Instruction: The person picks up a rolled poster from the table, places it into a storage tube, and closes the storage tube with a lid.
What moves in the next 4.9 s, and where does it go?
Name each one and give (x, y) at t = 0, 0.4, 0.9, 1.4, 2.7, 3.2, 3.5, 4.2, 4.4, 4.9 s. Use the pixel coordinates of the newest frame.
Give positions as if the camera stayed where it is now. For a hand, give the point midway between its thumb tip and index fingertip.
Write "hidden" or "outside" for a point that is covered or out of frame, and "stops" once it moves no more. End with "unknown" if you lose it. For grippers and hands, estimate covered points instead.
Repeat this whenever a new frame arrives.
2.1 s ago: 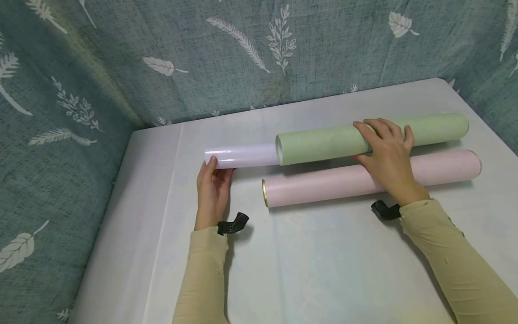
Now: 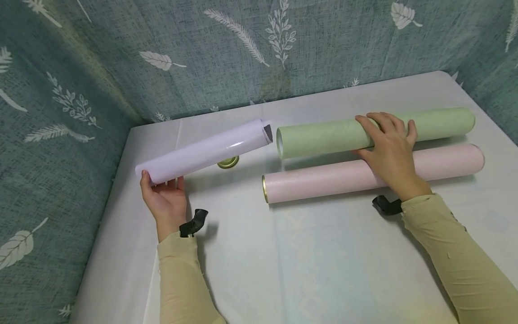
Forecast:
rolled white poster: (205, 153) (210, 156) (214, 156) (216, 156) (210, 150) (210, 149) (210, 148) (214, 148) stops
left hand: (143, 169) (146, 168) (150, 166) (152, 164) (180, 148) (202, 146) (201, 144) (204, 144) (207, 145) (208, 146)

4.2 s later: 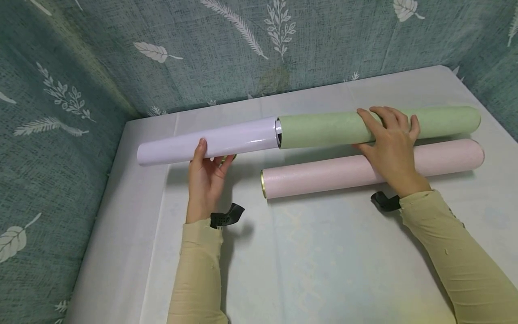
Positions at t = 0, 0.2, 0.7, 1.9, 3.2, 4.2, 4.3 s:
rolled white poster: (211, 143) (215, 143) (214, 144) (211, 141) (226, 143) (236, 143) (236, 143)
left hand: (201, 139) (204, 140) (205, 141) (207, 137) (190, 147) stops

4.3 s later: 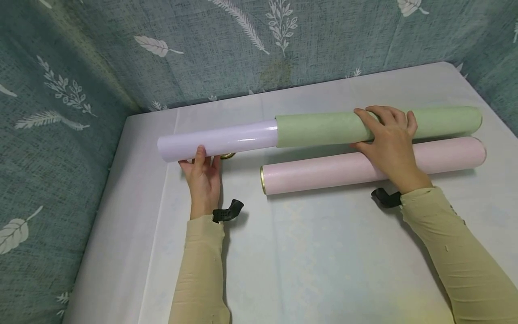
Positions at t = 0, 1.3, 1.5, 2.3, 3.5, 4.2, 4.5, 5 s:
rolled white poster: (236, 139) (245, 135) (248, 135) (256, 134) (265, 135) (270, 135) stops
left hand: (188, 145) (176, 144) (177, 146) (183, 147) (192, 146) (202, 145) (205, 147) (211, 150)

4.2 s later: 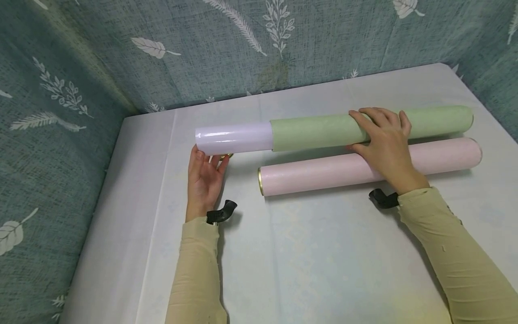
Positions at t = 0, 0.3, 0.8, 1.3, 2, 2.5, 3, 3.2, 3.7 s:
left hand: (199, 146) (202, 148) (208, 151) (215, 152) (220, 152) (223, 153) (224, 154) stops

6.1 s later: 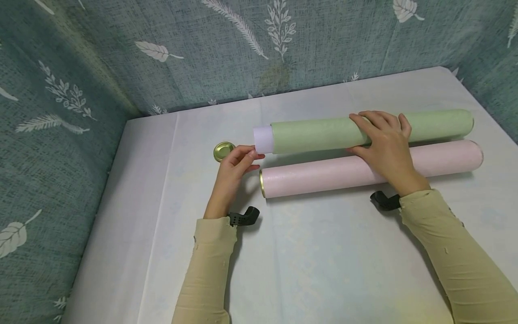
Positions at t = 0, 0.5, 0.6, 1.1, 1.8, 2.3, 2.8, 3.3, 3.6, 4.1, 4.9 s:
left hand: (251, 153) (254, 154) (255, 154) (259, 156) (263, 157) (266, 156) (267, 158) (230, 142) (224, 148) (211, 151) (224, 161)

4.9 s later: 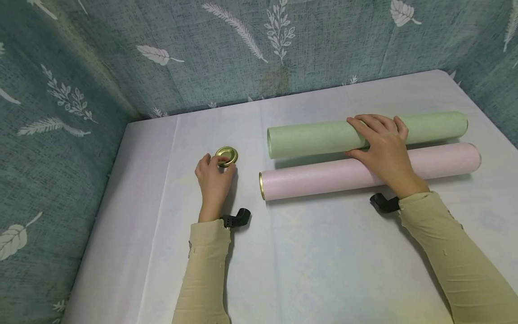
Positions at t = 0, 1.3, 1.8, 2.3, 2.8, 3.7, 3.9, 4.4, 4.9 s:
gold metal lid: (227, 157) (230, 150) (227, 150) (226, 152) (228, 153) (241, 150) (248, 147) (254, 142) (261, 140)
left hand: (224, 163) (223, 153) (217, 149) (214, 146) (216, 149) (233, 155) (240, 142) (248, 136) (256, 135)

